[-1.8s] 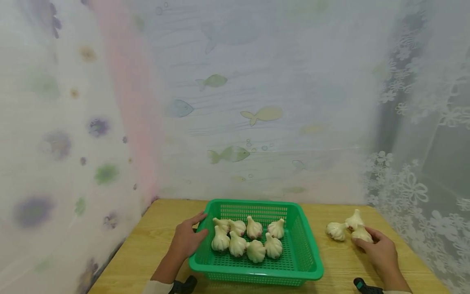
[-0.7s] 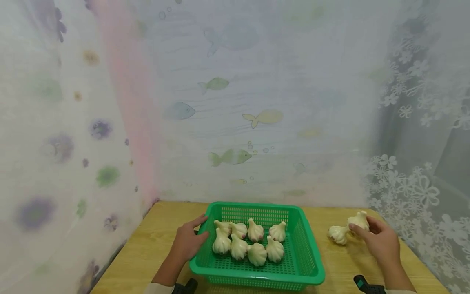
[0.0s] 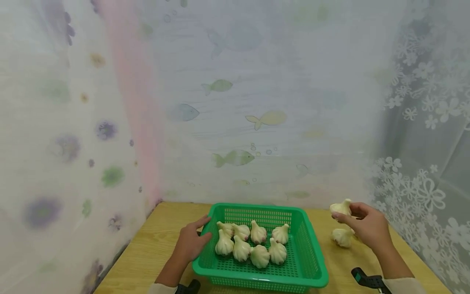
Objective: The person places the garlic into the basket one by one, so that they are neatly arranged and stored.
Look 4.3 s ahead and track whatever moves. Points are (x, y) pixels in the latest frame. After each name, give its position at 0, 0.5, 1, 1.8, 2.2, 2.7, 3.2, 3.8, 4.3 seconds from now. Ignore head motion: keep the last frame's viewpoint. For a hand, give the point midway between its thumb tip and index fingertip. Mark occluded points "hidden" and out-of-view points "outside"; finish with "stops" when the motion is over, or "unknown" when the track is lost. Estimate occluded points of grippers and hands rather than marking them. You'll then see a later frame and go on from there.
white garlic bulb: (341, 209) (319, 207) (297, 209) (267, 222) (254, 234) (239, 243) (228, 249) (222, 261) (222, 263)
right hand: (339, 210) (317, 207) (294, 209) (265, 226) (252, 233) (238, 241) (226, 244) (217, 255) (217, 258)

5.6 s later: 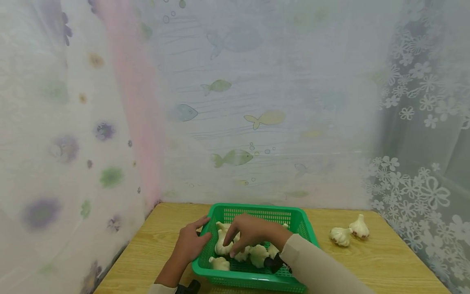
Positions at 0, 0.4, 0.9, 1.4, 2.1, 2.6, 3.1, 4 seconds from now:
right hand: (225, 250) (237, 241) (261, 235) (284, 224) (317, 211) (337, 212) (347, 226) (339, 231)

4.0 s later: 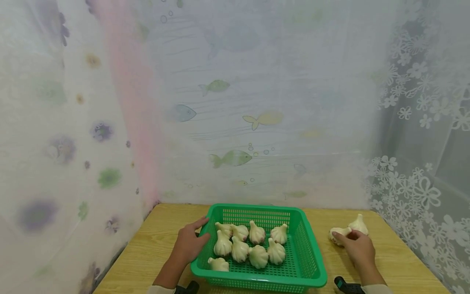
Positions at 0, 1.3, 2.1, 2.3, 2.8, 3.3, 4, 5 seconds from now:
white garlic bulb: (339, 236) (336, 231) (333, 219) (331, 213) (324, 202) (314, 197) (294, 197) (270, 211)
right hand: (338, 230) (339, 225) (334, 212) (332, 206) (322, 195) (310, 190) (290, 191) (267, 207)

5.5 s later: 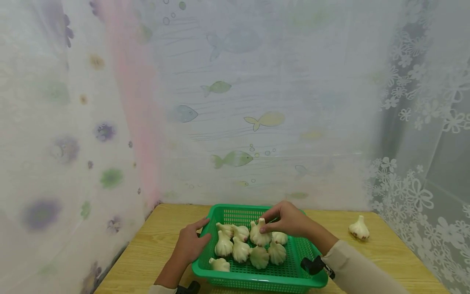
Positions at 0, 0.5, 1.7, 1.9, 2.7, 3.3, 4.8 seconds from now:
white garlic bulb: (261, 234) (254, 247) (245, 264) stops
right hand: (258, 227) (249, 241) (238, 258) (238, 261) (238, 264) (240, 258) (293, 215)

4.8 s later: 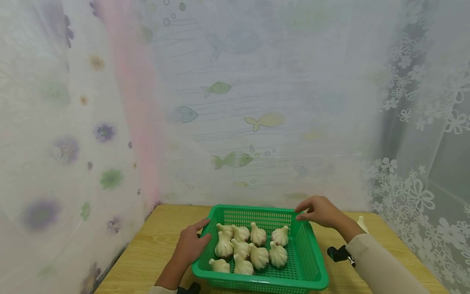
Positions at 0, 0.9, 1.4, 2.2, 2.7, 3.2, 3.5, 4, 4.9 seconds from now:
white garlic bulb: (362, 225) (362, 225) (362, 225) (357, 226) (354, 227) (352, 229) (348, 232) (346, 238) (334, 229)
right hand: (293, 216) (321, 204) (339, 211) (349, 219) (345, 220) (346, 222) (342, 225) (342, 232) (333, 221)

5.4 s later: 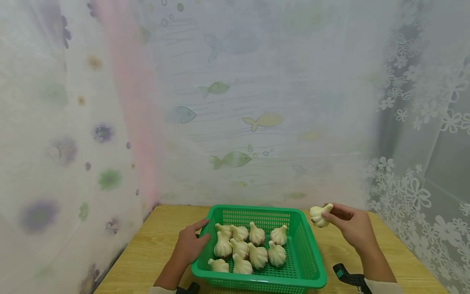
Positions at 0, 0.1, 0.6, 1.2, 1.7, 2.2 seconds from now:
white garlic bulb: (320, 216) (316, 216) (298, 220) (281, 239) (275, 252) (272, 265)
right hand: (322, 208) (318, 208) (300, 211) (278, 231) (269, 244) (265, 256)

